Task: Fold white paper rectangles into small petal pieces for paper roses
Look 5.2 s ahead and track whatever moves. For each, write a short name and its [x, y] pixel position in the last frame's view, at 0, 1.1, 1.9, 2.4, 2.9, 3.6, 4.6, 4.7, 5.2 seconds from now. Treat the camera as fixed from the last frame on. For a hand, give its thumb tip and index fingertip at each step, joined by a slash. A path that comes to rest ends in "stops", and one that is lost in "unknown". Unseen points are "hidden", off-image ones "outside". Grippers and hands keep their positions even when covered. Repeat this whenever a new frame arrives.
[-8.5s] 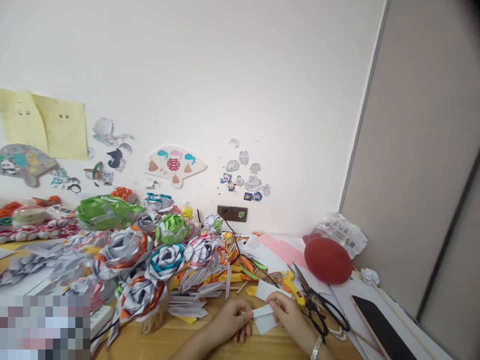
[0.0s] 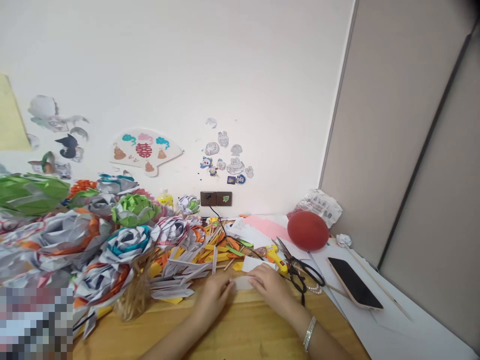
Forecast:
black scissors: [295, 265] [295, 265] [291, 262] [279, 249] [260, 266] stops
white paper rectangle: [242, 283] [231, 276] [215, 274] [213, 262] [236, 229] [239, 239] stops
left hand: [234, 282]/[233, 293] [231, 272]/[235, 278] [223, 269]/[222, 270] [215, 262]/[217, 255] [237, 227]/[234, 233] [241, 238]/[230, 245] [236, 237]/[231, 244] stops
right hand: [250, 279]/[247, 281] [251, 269]/[249, 275] [303, 269]/[299, 266] [283, 255]/[278, 240] [260, 276]/[255, 262] [260, 278]/[253, 263] [253, 281]/[253, 266] stops

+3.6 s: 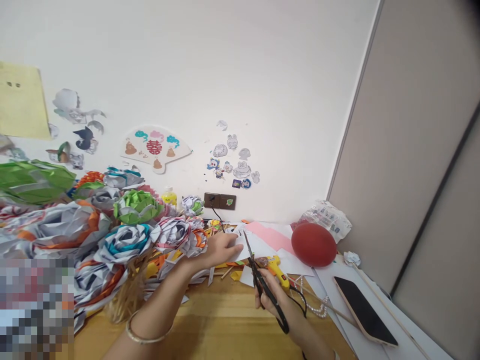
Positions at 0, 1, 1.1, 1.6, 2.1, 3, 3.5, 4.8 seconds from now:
left hand: [243, 246]/[231, 253] [238, 244]/[231, 251] [238, 244]/[231, 251] [238, 244]/[231, 250] [242, 235]/[242, 235] [241, 247]/[238, 248] [242, 248]/[238, 249] [236, 239]/[232, 243]

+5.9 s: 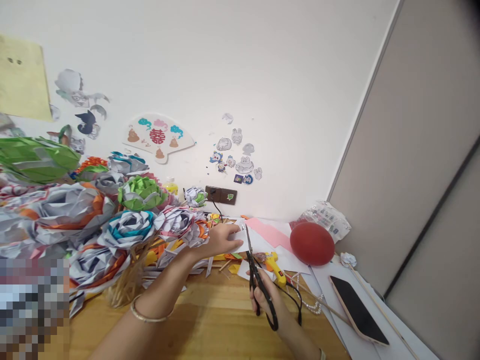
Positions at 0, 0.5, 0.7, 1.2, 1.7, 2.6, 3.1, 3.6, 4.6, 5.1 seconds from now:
black scissors: [255, 275] [255, 275] [256, 273] [287, 263] [288, 267] [293, 272] [293, 272] [293, 272] [276, 269] [265, 267]
white paper rectangle: [240, 238] [239, 238] [239, 236] [235, 248] [227, 260] [274, 243] [248, 232] stops
white paper rectangle: [245, 270] [245, 270] [245, 270] [245, 270] [245, 270] [245, 270] [248, 272] [253, 267] [231, 275] [212, 254]
left hand: [241, 241]/[237, 241] [241, 240]/[234, 241] [239, 238]/[235, 240] [236, 252]/[241, 237] [229, 266]/[230, 252] [235, 291]/[237, 285] [233, 290]/[234, 282] [238, 283]/[233, 282] [234, 270]/[233, 261] [217, 248]/[208, 257]
right hand: [254, 288]/[248, 280] [252, 287]/[247, 278] [248, 284]/[249, 274] [293, 275]/[290, 266] [296, 277]/[292, 268] [285, 240]/[279, 246] [252, 279]/[248, 281] [257, 270]/[251, 273] unknown

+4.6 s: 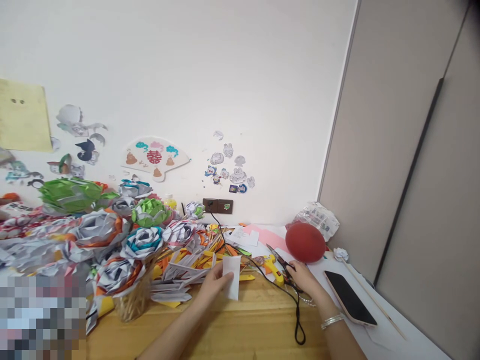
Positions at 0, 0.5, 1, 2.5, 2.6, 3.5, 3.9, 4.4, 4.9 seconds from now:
black scissors: [270, 268] [261, 267] [240, 289] hidden [240, 283] [236, 287] [237, 286] [238, 288] [278, 262]
white paper rectangle: [231, 277] [213, 260] [215, 262] [214, 263] [214, 261] [218, 266] stops
left hand: [235, 274]/[233, 267] [217, 256]/[210, 265] [218, 259]/[210, 268] [216, 258]/[211, 269] [215, 257]/[212, 268] [219, 260]/[213, 270] [219, 260]/[211, 271] [219, 260]/[212, 270] [218, 265]/[223, 256]

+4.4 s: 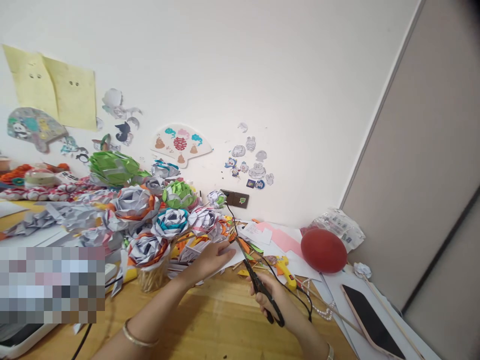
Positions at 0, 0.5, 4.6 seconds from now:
black scissors: [257, 283] [294, 264] [300, 253]
white paper rectangle: [234, 255] [233, 258] [224, 267]
left hand: [235, 251]/[227, 260] [233, 256]/[237, 247] [233, 274]/[230, 273]
right hand: [255, 295]/[247, 283] [301, 275]/[294, 261] [219, 255]/[220, 257]

